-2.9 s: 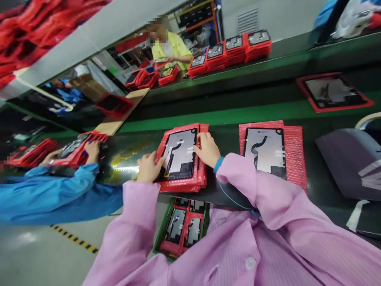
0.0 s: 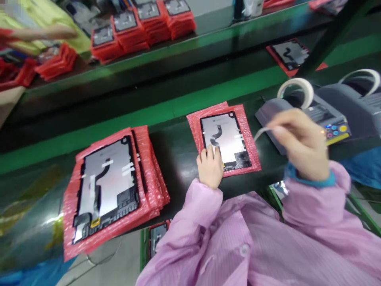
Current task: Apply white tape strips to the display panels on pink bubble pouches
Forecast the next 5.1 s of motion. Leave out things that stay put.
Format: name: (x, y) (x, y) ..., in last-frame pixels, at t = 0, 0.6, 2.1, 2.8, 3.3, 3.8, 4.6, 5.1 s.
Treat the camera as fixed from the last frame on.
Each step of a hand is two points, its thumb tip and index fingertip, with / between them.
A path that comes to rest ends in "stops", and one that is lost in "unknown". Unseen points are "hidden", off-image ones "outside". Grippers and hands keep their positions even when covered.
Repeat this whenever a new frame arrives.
white tape strip: (261, 132) (213, 143) hidden hidden hidden hidden hidden (213, 142)
white tape strip: hidden hidden hidden hidden outside (268, 139) (220, 130) (219, 128)
left hand: (220, 158)/(218, 148) (219, 158)/(219, 149) (224, 148)/(221, 137) (224, 148)/(222, 138) (225, 148)/(222, 138) (223, 147)/(222, 136) (223, 145)/(222, 134) (206, 144)/(201, 137)
right hand: (248, 126)/(248, 129) (208, 140)/(214, 136) (325, 192)/(316, 191) (327, 175)/(322, 174) outside (277, 138)/(276, 144) (223, 126)/(222, 132) (233, 129)/(241, 132)

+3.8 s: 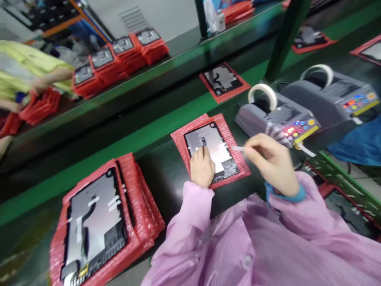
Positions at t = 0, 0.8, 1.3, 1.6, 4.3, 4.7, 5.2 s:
display panel on pink bubble pouch: (210, 153) (210, 153) (210, 153) (208, 152) (92, 227) stops
display panel on pink bubble pouch: (222, 80) (222, 80) (222, 80) (222, 80) (205, 151) stops
white tape strip: hidden hidden (198, 155) (194, 157) (74, 234) stops
white tape strip: (238, 149) (203, 142) (202, 140) (201, 140) (88, 204) stops
left hand: (209, 158)/(206, 147) (209, 157)/(206, 145) (191, 159)/(186, 153) (191, 164)/(189, 161) (192, 169)/(183, 160) (203, 156)/(200, 145) (204, 153)/(199, 142)
right hand: (246, 146)/(248, 152) (206, 137)/(206, 143) (215, 138)/(224, 140) (212, 144)/(221, 146) unknown

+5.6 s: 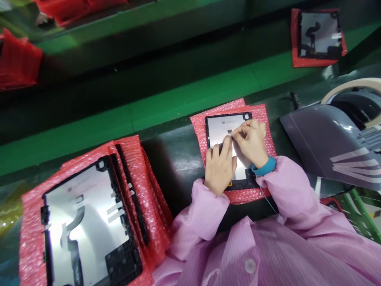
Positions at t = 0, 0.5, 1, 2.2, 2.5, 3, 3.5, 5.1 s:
display panel on pink bubble pouch: (232, 151) (232, 151) (232, 151) (232, 151) (232, 151) (232, 151) (235, 152) (97, 223)
display panel on pink bubble pouch: (319, 35) (319, 35) (319, 35) (319, 35) (319, 35) (319, 35) (319, 35) (235, 60)
white tape strip: (230, 135) (231, 136) (231, 136) (231, 136) (231, 136) (231, 136) (231, 136) (78, 197)
white tape strip: hidden hidden outside (218, 154) (217, 154) (218, 153) (219, 154) (61, 236)
left hand: (235, 156)/(231, 139) (235, 155)/(230, 137) (234, 184)/(230, 170) (230, 179)/(229, 169) (230, 179)/(228, 169) (230, 179)/(229, 169) (212, 177)/(208, 167) (37, 277)/(45, 256)
right hand: (234, 131)/(233, 136) (241, 132)/(246, 127) outside/(379, 196) (215, 147)/(218, 146) (214, 144)/(221, 146) (216, 147)/(220, 146) (241, 117)/(252, 108) (245, 68)/(250, 67)

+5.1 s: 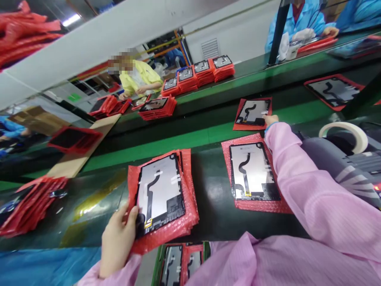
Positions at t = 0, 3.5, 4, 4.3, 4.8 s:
display panel on pink bubble pouch: (160, 193) hidden hidden (127, 188) (127, 188)
display panel on pink bubble pouch: (254, 112) (270, 181) stops
display panel on pink bubble pouch: (333, 90) hidden hidden (266, 148) (257, 175)
white tape strip: (158, 174) hidden hidden hidden (136, 176)
white tape strip: (145, 193) hidden hidden hidden (120, 189)
white tape strip: hidden outside outside outside (251, 179)
right hand: (260, 116)/(264, 116) (319, 215)/(313, 212) outside outside (248, 172)/(252, 172)

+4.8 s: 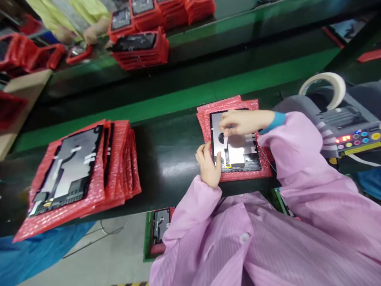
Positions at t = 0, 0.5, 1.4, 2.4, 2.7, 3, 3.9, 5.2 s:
display panel on pink bubble pouch: (235, 141) (235, 141) (235, 141) (235, 141) (235, 141) (235, 141) (220, 139) (169, 150)
white tape strip: (226, 143) (221, 143) hidden hidden hidden hidden (208, 134) hidden
white tape strip: hidden hidden hidden (232, 128) (231, 129) (231, 130) (220, 121) hidden
left hand: (218, 153)/(210, 141) (217, 154)/(221, 145) (231, 149)/(225, 135) (236, 143)/(231, 129) (235, 142)/(232, 129) (236, 143)/(232, 129) (200, 136)/(195, 134) unknown

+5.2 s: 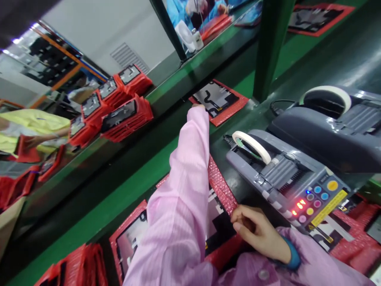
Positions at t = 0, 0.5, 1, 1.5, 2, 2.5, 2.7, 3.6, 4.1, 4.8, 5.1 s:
display panel on pink bubble pouch: hidden (194, 107) (195, 207) (191, 212) (191, 212) (191, 212) (191, 212) (191, 212) (191, 212) (191, 212) (193, 210)
white tape strip: hidden hidden outside (175, 230) (176, 227) (177, 226) hidden hidden hidden hidden (183, 216)
white tape strip: hidden hidden hidden hidden hidden hidden hidden (187, 266) (182, 196) stops

